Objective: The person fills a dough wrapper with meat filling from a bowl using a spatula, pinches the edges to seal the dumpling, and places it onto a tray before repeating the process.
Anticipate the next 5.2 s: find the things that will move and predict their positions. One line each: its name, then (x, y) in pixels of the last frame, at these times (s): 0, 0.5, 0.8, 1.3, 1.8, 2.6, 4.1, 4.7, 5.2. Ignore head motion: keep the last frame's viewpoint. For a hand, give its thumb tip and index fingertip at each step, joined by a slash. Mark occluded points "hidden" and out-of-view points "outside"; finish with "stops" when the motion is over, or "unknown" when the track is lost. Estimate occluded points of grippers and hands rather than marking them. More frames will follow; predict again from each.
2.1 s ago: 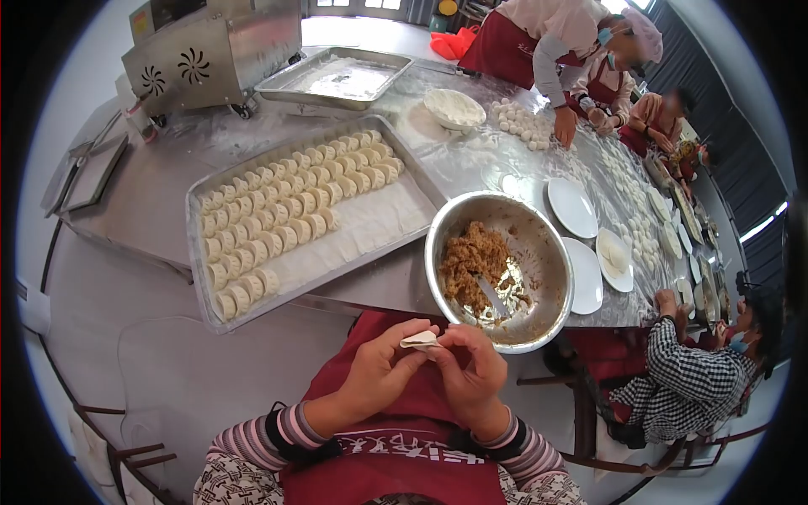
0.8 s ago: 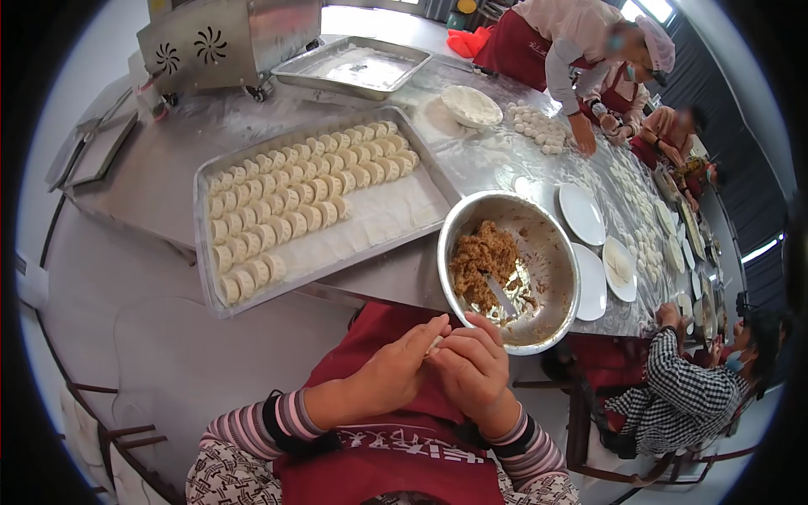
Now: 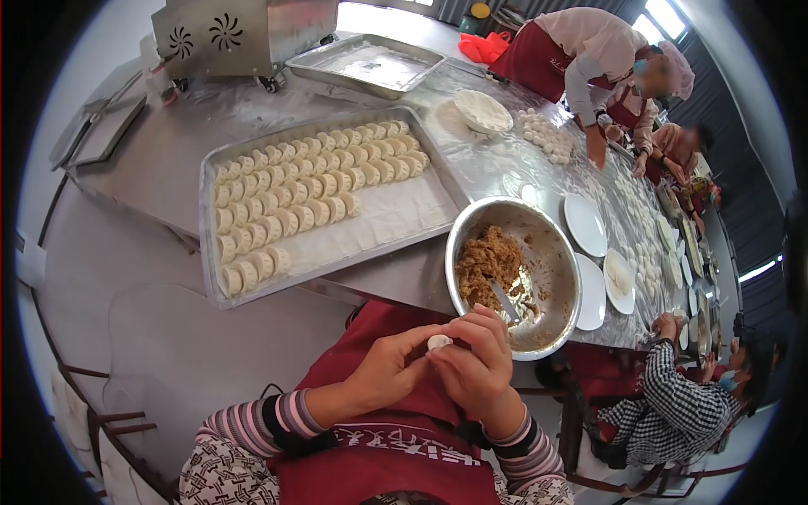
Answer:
crescent dumpling: (439, 343) hidden hidden hidden (425, 333) (433, 330) (430, 336) (394, 348) (372, 347)
left hand: (436, 359)/(449, 329) (440, 363)/(450, 336) (433, 360)/(448, 330) (432, 351)/(444, 326) (435, 345)/(438, 315) (448, 341)/(456, 311) (409, 304)/(450, 318) (389, 297)/(437, 318) (362, 293)/(417, 320)
right hand: (433, 355)/(443, 347) (426, 362)/(429, 343) (420, 366)/(424, 344) (411, 359)/(413, 335) (413, 347)/(420, 321) (429, 346)/(440, 312) (436, 338)/(442, 308) (408, 349)/(397, 331) (386, 360)/(381, 346)

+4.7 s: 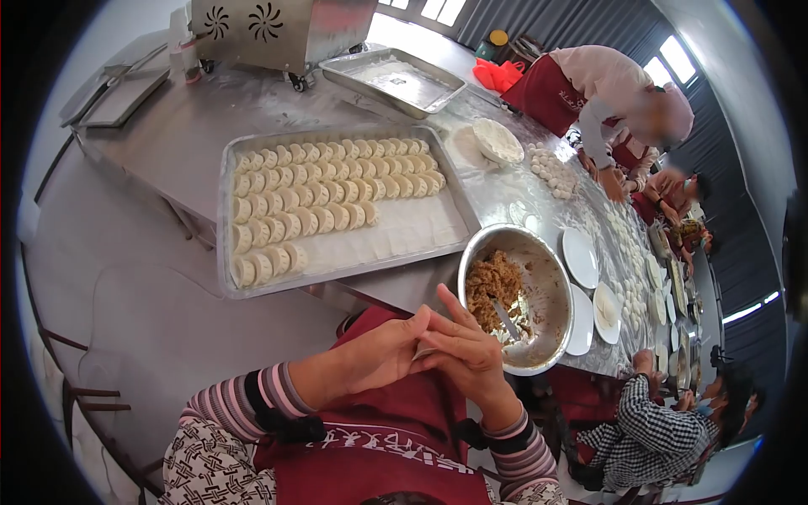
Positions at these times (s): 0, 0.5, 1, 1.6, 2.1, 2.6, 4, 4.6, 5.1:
crescent dumpling: (423, 350) (409, 347) (396, 341) (380, 332) (371, 323) hidden (315, 254) stops
left hand: (419, 304)/(456, 327) (393, 298)/(438, 328) (370, 293)/(422, 322) (350, 295)/(400, 315) (335, 288)/(385, 301) (305, 284)/(353, 300) (319, 322)/(344, 335) (447, 351)/(449, 358) (476, 348)/(471, 354)
right hand: (427, 354)/(421, 336) (407, 362)/(405, 348) (394, 368)/(393, 315) (373, 347)/(375, 306) (368, 329)/(374, 291) (339, 340)/(322, 311) (355, 310)/(360, 295) (567, 387)/(568, 383) (602, 308)/(613, 304)

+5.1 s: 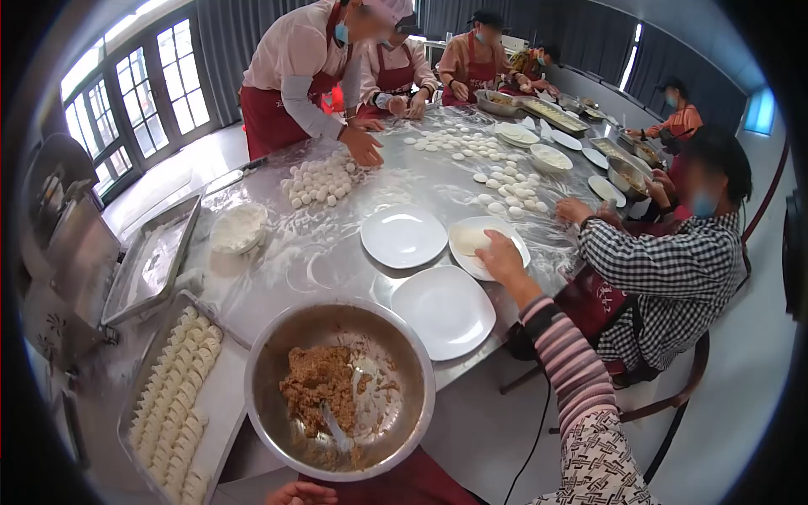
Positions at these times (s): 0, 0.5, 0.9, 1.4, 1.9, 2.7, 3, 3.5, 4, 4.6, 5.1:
round dough wrapper for a dumpling: (471, 239) (460, 235) (438, 274) (447, 314) outside (213, 487) (231, 497) (236, 492) (228, 476) (221, 490) outside
flat metal spatula: (336, 429) (336, 429) (336, 429) (336, 429) (328, 428) (313, 425) (307, 437) (338, 429) (313, 456) (299, 492) (307, 488)
left hand: (298, 499)/(321, 490) (300, 493)/(320, 485) (297, 501)/(316, 489) outside (296, 468)/(267, 436) (233, 474)/(238, 467) (252, 480)/(259, 473) (252, 478)/(263, 468) (236, 438)/(270, 424) (234, 446)/(264, 435) (228, 456)/(272, 450)
right hand: (474, 252)/(485, 232) (471, 250)/(469, 249) (456, 274)/(451, 273) (462, 286)/(449, 281) (299, 450)/(289, 447) (312, 432)/(304, 426) (314, 439)/(306, 436) (337, 412)/(338, 417) (335, 469)/(332, 455) outside (343, 485)/(344, 489)

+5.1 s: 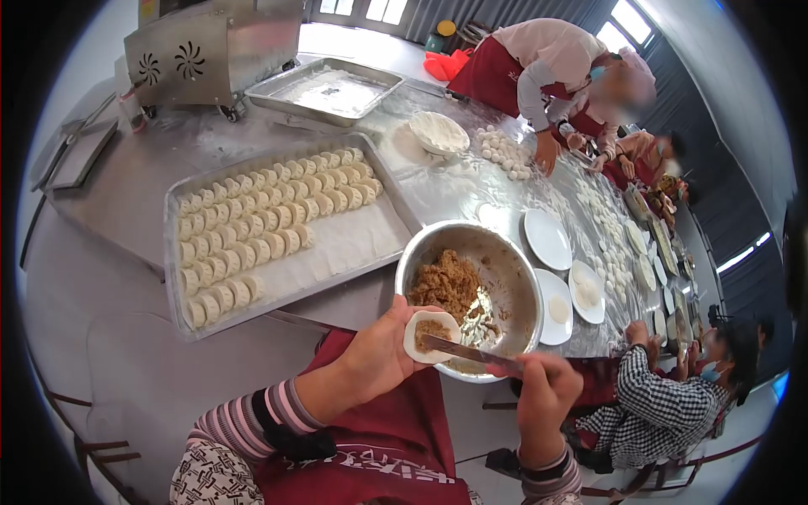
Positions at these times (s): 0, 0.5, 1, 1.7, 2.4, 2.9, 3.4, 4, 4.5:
round dough wrapper for a dumpling: (432, 336) (425, 340) (404, 315) (391, 346) (395, 376) (388, 376) stops
flat metal spatula: (472, 355) (467, 341) (418, 342) (456, 317) (457, 327) stops
left hand: (398, 292)/(447, 311) (391, 295)/(438, 318) (363, 282)/(412, 290) (360, 311)/(405, 325) (375, 341)/(413, 351) (393, 385)/(399, 350) (393, 387)/(397, 363) stops
right hand: (530, 359)/(516, 365) (514, 326)/(503, 332) (433, 395)/(436, 384) (466, 338)/(460, 325) (409, 397)/(412, 392) (402, 387)/(401, 370) (400, 389)/(405, 375) (404, 386)/(406, 374) (409, 385)/(414, 380)

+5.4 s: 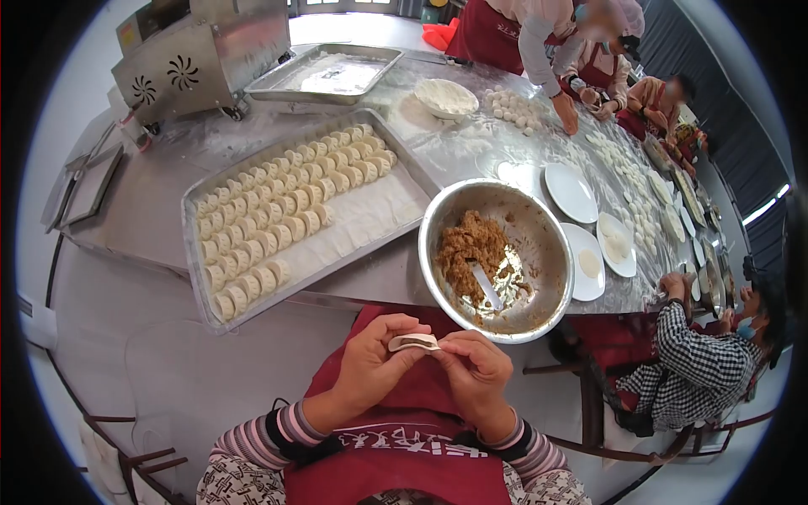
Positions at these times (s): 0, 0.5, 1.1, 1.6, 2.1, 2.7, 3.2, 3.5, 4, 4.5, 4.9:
round dough wrapper for a dumpling: (414, 343) (426, 349) (421, 341) (418, 337) (419, 346) (411, 340) (409, 340) (412, 349) (432, 348) stops
flat metal spatula: (486, 287) (486, 287) (486, 287) (486, 287) (486, 287) (486, 287) (486, 287) (486, 287) (479, 267) (475, 326) (469, 337)
left hand: (418, 351)/(420, 323) (420, 353)/(431, 332) (416, 349)/(423, 321) (420, 352)/(423, 315) (415, 355)/(427, 316) (416, 356)/(419, 311) (412, 354)/(418, 310) (410, 353)/(422, 320) (426, 352)/(437, 320) stops
right hand: (436, 349)/(443, 342) (433, 353)/(442, 342) (430, 350)/(436, 340) (433, 343)/(441, 335) (423, 349)/(433, 340) (417, 345)/(420, 335) (412, 347)/(421, 327) (522, 300)/(515, 275) (491, 281)/(482, 272) (543, 312)/(529, 314) (528, 328)/(514, 325)

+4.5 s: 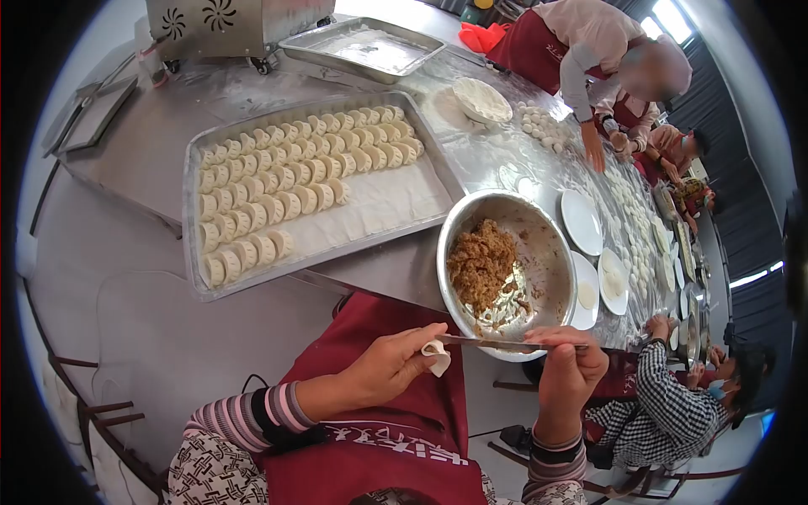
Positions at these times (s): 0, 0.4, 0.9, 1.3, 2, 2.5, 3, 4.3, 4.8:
round dough wrapper for a dumpling: (437, 357) (434, 358) (432, 358) (430, 353) (430, 350) (427, 350) (422, 347) (428, 335) hidden
flat metal spatula: (490, 342) (485, 353) (478, 345) (496, 319) (502, 285) (507, 295) stops
left hand: (431, 357)/(445, 323) (429, 359)/(443, 325) (427, 356)/(437, 324) (427, 354)/(440, 327) (426, 359)/(438, 316) (427, 362)/(437, 317) (423, 367)/(437, 320) (419, 356)/(433, 311) (428, 349)/(439, 326)
right hand: (564, 342)/(547, 341) (550, 356)/(534, 350) (535, 336)/(519, 340) (553, 320)/(539, 318) (502, 314)/(507, 297) (454, 369)/(473, 343) (424, 361)/(439, 343) (426, 348)/(438, 336) (411, 342)/(412, 321)

